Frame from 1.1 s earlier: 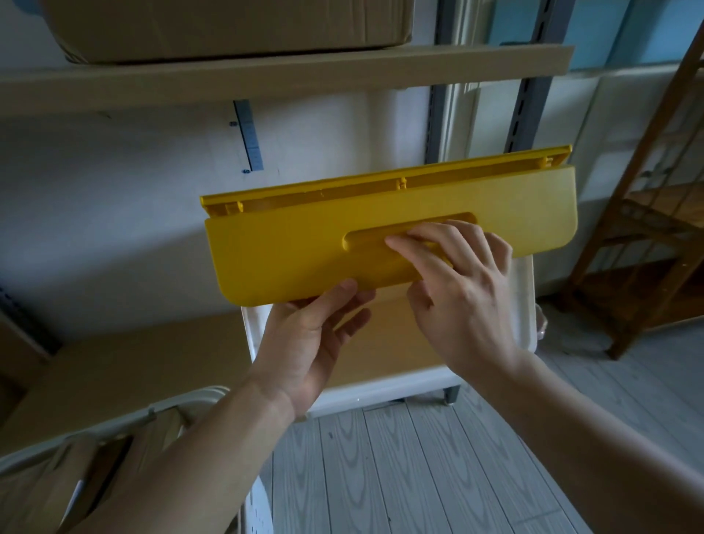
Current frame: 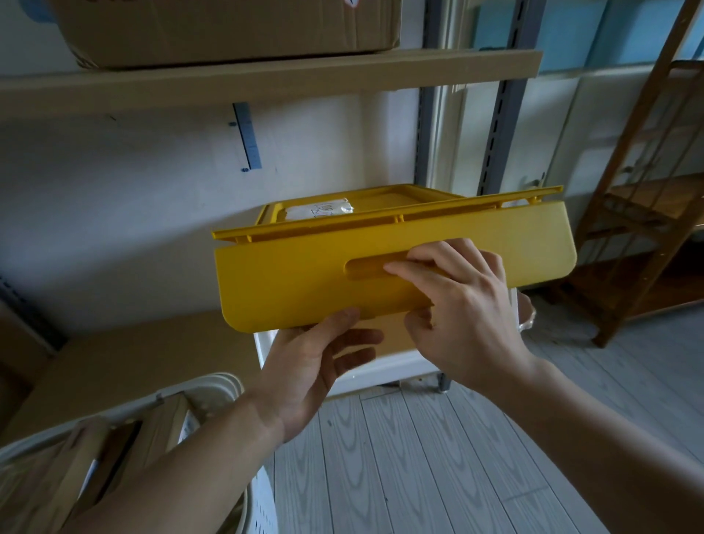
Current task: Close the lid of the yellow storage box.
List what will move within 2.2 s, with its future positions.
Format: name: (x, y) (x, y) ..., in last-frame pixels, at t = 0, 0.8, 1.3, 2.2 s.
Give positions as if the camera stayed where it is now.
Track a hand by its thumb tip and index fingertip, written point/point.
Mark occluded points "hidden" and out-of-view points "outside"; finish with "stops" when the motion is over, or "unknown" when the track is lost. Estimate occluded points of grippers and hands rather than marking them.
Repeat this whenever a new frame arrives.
yellow folding storage box lid: (394, 248) (391, 299) (384, 297) (380, 298)
left hand: (367, 315)/(364, 295) (413, 436)/(418, 427) (363, 372)/(374, 362) (297, 317)/(266, 292)
right hand: (421, 305)/(393, 263) (426, 380)/(388, 343) (411, 370)/(384, 342) (462, 270)/(509, 227)

